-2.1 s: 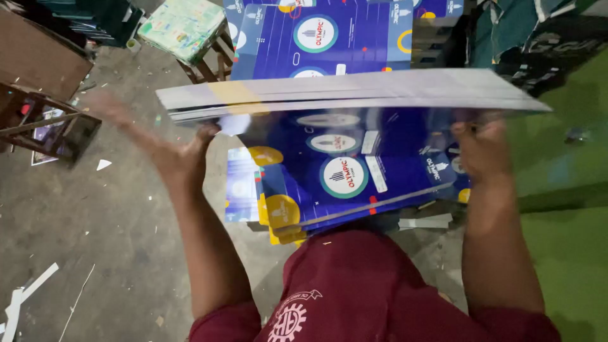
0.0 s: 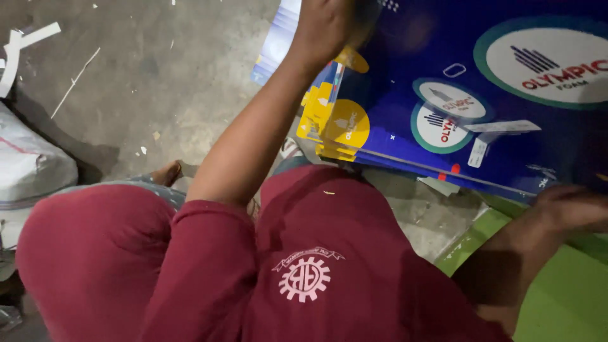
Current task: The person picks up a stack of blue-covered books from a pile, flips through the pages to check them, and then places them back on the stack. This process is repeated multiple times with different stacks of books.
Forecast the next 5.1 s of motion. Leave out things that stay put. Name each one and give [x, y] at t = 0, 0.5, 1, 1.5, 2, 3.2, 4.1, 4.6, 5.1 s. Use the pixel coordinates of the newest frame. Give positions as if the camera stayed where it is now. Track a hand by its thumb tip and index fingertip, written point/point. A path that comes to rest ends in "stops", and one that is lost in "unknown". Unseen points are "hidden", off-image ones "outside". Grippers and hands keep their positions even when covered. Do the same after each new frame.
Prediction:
stack of blue Olympic printed sheets: [494, 81] [468, 15] outside [333, 43] [322, 55] hidden hidden hidden hidden
stack of blue Olympic printed sheets: outside outside outside outside outside outside [536, 20] [455, 40] [459, 27]
left hand: outside/[352, 1] outside [254, 55]/[271, 62] [296, 88]/[310, 98] [293, 95]/[304, 106] outside outside [386, 2]/[363, 3] outside

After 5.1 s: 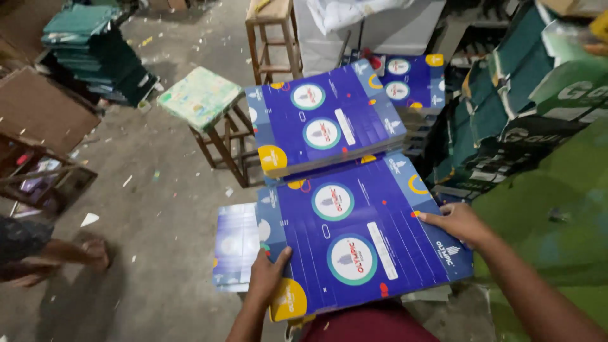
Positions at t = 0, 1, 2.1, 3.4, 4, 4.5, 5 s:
stack of blue Olympic printed sheets: [356, 233] [359, 252] [357, 215] [384, 217] [380, 211] [385, 215] [384, 217]
left hand: [289, 249]/[277, 252] [284, 234]/[285, 251] [249, 240]/[238, 219] [350, 235]/[317, 156] [360, 221]/[324, 181] [393, 237]/[371, 167] [401, 236]/[387, 182]
right hand: [422, 215]/[432, 223] [429, 251]/[432, 252] [445, 226]/[454, 222] [468, 226]/[479, 187] [429, 188]/[450, 176] [438, 182]/[439, 179] [516, 154]/[463, 155]

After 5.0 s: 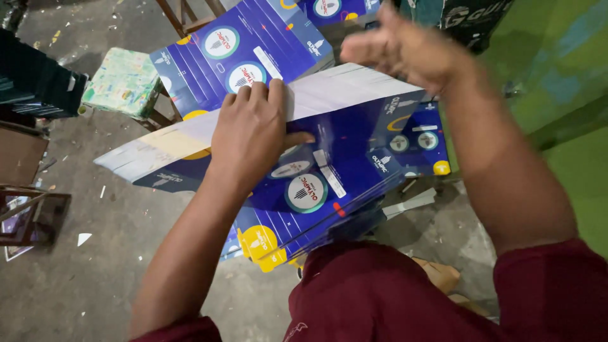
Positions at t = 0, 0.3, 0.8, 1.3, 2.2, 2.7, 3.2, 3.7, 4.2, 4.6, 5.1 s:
stack of blue Olympic printed sheets: [280, 128] [276, 124] [283, 146] [279, 142] [293, 137] stops
left hand: [310, 141]/[273, 90] [301, 136]/[270, 80] [303, 152]/[278, 113] [296, 147]/[274, 108] [306, 150]/[267, 109] [297, 150]/[270, 108] [299, 149]/[270, 108] [299, 148]/[269, 106] [304, 149]/[273, 109] [295, 148]/[271, 106] [298, 150]/[270, 106]
right hand: [393, 3]/[355, 29] [406, 116]/[365, 89] [443, 64]/[366, 74] [427, 179]/[433, 117] [408, 183]/[421, 125] [403, 176]/[419, 115] [395, 183]/[421, 121] [393, 182]/[417, 122] [390, 176]/[418, 114] [390, 180]/[419, 118] [402, 175]/[419, 131]

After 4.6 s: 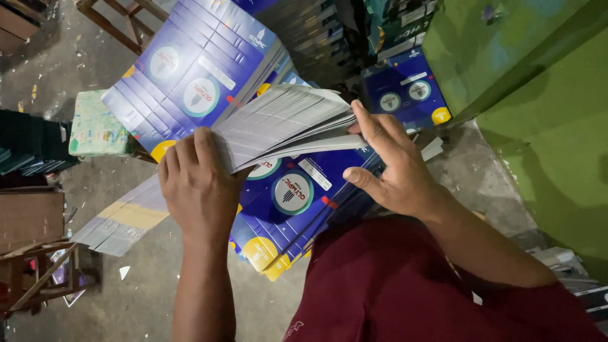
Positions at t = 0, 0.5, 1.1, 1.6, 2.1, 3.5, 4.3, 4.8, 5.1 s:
right hand: [343, 176]/[357, 102] [352, 168]/[361, 116] [340, 181]/[352, 104] [342, 175]/[350, 112] [334, 175]/[346, 98] [331, 180]/[342, 98] [334, 188]/[344, 108] [326, 179]/[341, 99] [328, 182]/[341, 104]

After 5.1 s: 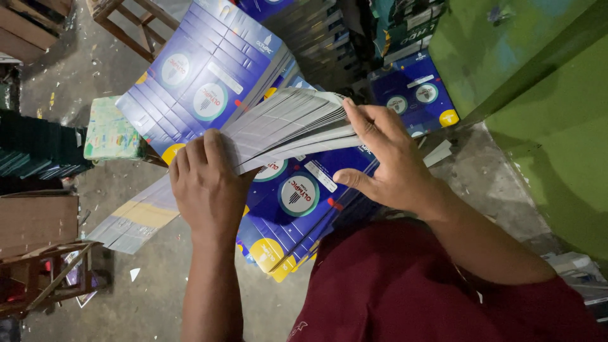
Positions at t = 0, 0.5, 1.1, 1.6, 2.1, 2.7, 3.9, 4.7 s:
right hand: [335, 180]/[348, 102] [336, 181]/[348, 106] [331, 179]/[343, 100] [334, 183]/[346, 107] [328, 173]/[342, 95] [330, 180]/[344, 105] [328, 187]/[341, 108] [322, 187]/[339, 101]

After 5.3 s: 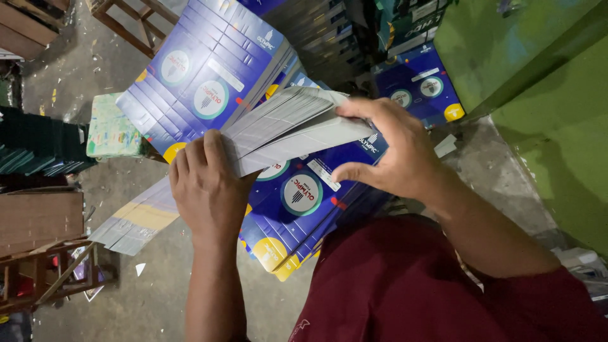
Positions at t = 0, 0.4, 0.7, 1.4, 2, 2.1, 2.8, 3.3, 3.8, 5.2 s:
left hand: [264, 156]/[215, 134] [260, 158]/[217, 132] [256, 158]/[216, 132] [261, 159]/[217, 133] [259, 160]/[217, 130] [260, 159]/[216, 130] [251, 157]/[219, 132] [255, 158]/[216, 130] stops
right hand: [333, 180]/[345, 105] [323, 193]/[340, 95] [324, 194]/[340, 101] [325, 186]/[335, 89] [323, 191]/[337, 101] [324, 191]/[337, 103] [321, 189]/[336, 96] [323, 192]/[338, 101] [323, 190]/[337, 102] [329, 188]/[339, 115]

